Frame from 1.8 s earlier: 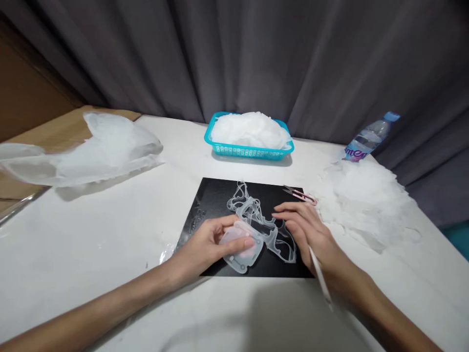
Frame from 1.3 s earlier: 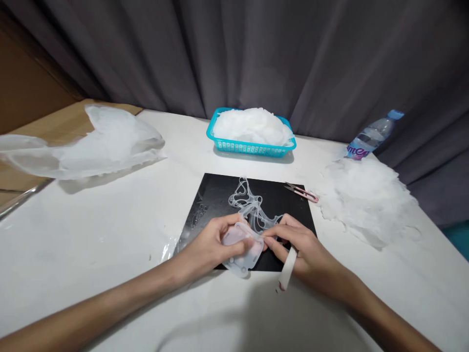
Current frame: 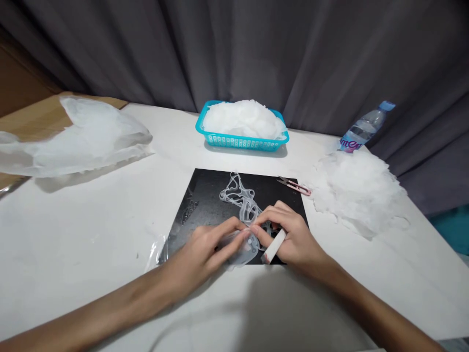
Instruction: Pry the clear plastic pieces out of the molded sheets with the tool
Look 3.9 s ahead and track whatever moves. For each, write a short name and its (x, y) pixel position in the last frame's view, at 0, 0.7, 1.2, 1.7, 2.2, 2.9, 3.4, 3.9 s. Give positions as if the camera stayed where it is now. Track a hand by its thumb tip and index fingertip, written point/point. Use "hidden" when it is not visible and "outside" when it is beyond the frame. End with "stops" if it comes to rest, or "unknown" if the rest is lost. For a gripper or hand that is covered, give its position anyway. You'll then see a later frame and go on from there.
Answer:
white craft knife tool: (276, 244) (289, 241) (273, 269) (277, 270) (278, 267) (311, 211) (390, 180) hidden
clear square plastic piece: (241, 247) (235, 231) (238, 231) (237, 237) (246, 239) hidden hidden hidden
molded clear plastic sheet: (89, 139) (89, 139) (89, 139) (89, 139) (89, 139) (89, 139) (89, 139) (82, 133)
left hand: (246, 236)/(245, 246) (237, 213)/(235, 221) (245, 234)/(247, 232) (244, 240)/(249, 237) (239, 235)/(246, 234) (228, 220)/(228, 219) (214, 195)/(210, 196) (118, 135)/(98, 126)
right hand: (252, 228)/(252, 235) (268, 216)/(271, 203) (255, 233)/(250, 235) (258, 236)/(257, 237) (265, 226)/(263, 230) (298, 194)/(308, 171) (375, 159)/(370, 162) unknown

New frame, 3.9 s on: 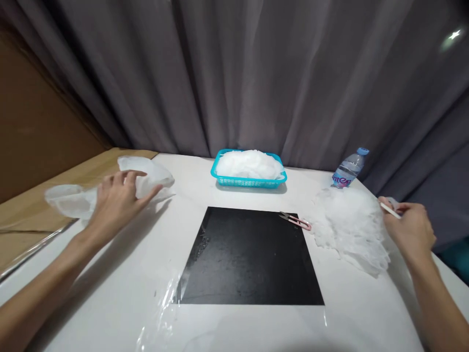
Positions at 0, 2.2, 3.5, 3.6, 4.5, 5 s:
white craft knife tool: hidden (299, 259) (304, 268) (308, 261) (319, 254) (321, 327)
molded clear plastic sheet: (136, 182) hidden (252, 230) (255, 229) (246, 270) (219, 293)

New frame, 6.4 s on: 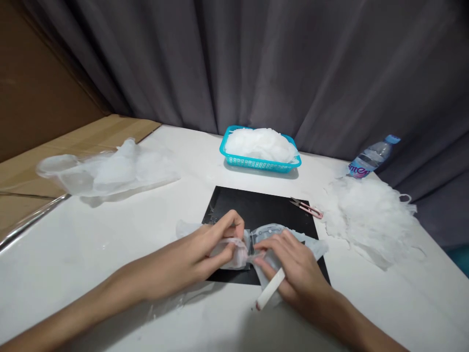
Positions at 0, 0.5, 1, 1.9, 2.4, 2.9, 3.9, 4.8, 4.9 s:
white craft knife tool: (272, 287) (285, 291) (296, 252) (296, 256) (264, 200) (266, 195) (274, 197) (261, 211) (262, 203)
molded clear plastic sheet: (251, 249) (262, 255) (249, 233) (263, 216) (261, 253) (259, 251) (263, 248) stops
left hand: (242, 242)/(237, 245) (260, 255)/(259, 255) (249, 195)/(262, 171) unknown
right hand: (257, 261)/(255, 254) (268, 257)/(265, 255) (273, 226)/(281, 217) (294, 235)/(284, 250) (265, 199)/(257, 185) (270, 196)/(262, 197) (260, 198)/(250, 186) (259, 195)/(259, 197) (261, 192)/(260, 196)

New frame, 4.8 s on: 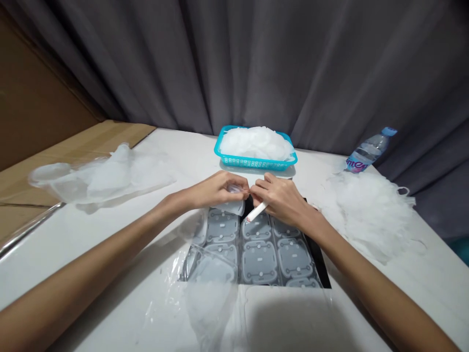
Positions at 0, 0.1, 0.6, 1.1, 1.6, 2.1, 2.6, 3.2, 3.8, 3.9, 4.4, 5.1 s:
white craft knife tool: (257, 211) (259, 203) (260, 211) (259, 201) (256, 212) (259, 220) (251, 208) (253, 211) (255, 219) (255, 221) (263, 205) (251, 271)
molded clear plastic sheet: (260, 250) (260, 250) (261, 251) (263, 250) (261, 251) (261, 251) (261, 248) (261, 248) (263, 249) (263, 248) (267, 248) (270, 228)
left hand: (249, 197)/(245, 203) (246, 198)/(243, 203) (249, 197)/(241, 206) (251, 200)/(241, 211) (246, 194)/(235, 202) (244, 197)/(235, 203) (249, 187)/(248, 199) (245, 194)/(249, 194) (251, 201)/(236, 206) (247, 199)/(233, 203) (240, 182)/(231, 186) (241, 227)/(239, 230)
right hand: (255, 195)/(255, 197) (256, 192)/(256, 196) (254, 193)/(256, 201) (253, 191)/(256, 198) (251, 196)/(250, 198) (246, 205)/(240, 206) (259, 197)/(252, 193) (254, 195)/(251, 196) (251, 207)/(253, 209) (251, 210)/(253, 212) (258, 190)/(258, 179) (247, 277)/(242, 257)

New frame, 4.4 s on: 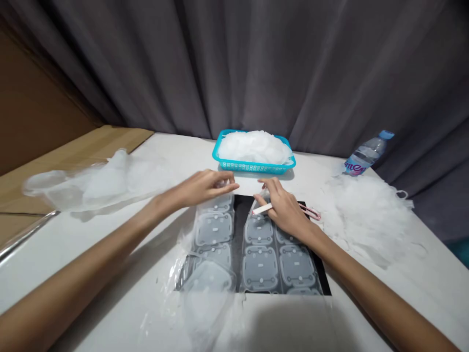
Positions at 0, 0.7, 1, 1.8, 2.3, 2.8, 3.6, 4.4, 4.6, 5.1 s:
white craft knife tool: (262, 209) (251, 278) (261, 288) (254, 318) (257, 345) (260, 349) (269, 346) (274, 307) (276, 313) (259, 330)
molded clear plastic sheet: (267, 254) (270, 233) (271, 239) (273, 247) (275, 249) (275, 246) (278, 252) (278, 245) (277, 244) (274, 249)
torn section of molded plastic sheet: (210, 244) (208, 249) (204, 240) (206, 240) (211, 243) (210, 237) (208, 240) (207, 231) (209, 233) (204, 237)
left hand: (239, 187)/(230, 191) (241, 233)/(239, 236) (236, 286)/(236, 276) (236, 282)/(238, 279) (235, 298)/(236, 293) (233, 286)/(236, 288) (239, 302)/(236, 313) (244, 300)/(235, 286) (245, 284)/(238, 288) (236, 279)/(230, 290)
right hand: (258, 195)/(258, 183) (247, 284)/(242, 264) (247, 284)/(250, 270) (235, 288)/(238, 282) (250, 305)/(245, 306) (247, 321)/(249, 317) (242, 306)/(250, 308) (263, 272)/(247, 264) (261, 282)/(253, 287) (246, 291)/(254, 302)

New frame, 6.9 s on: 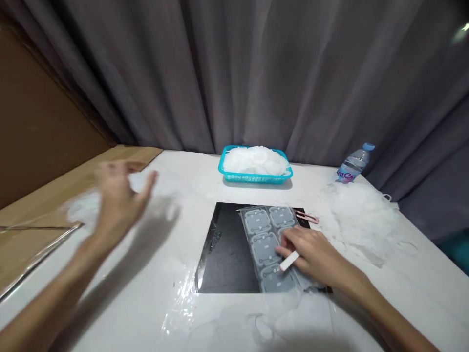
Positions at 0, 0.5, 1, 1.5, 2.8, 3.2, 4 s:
white craft knife tool: (290, 260) (305, 293) (323, 245) (292, 232) (284, 239) (287, 245) (304, 191)
molded clear plastic sheet: (277, 251) (279, 250) (270, 256) stops
clear square plastic piece: (256, 220) (258, 218) (254, 223) (252, 222) (252, 222) (252, 222) (275, 188)
right hand: (278, 251)/(288, 253) (289, 290)/(296, 291) (306, 233)/(280, 243) (265, 239)/(264, 239) (262, 240)/(257, 241) (264, 239)/(261, 244) (286, 183)/(282, 189)

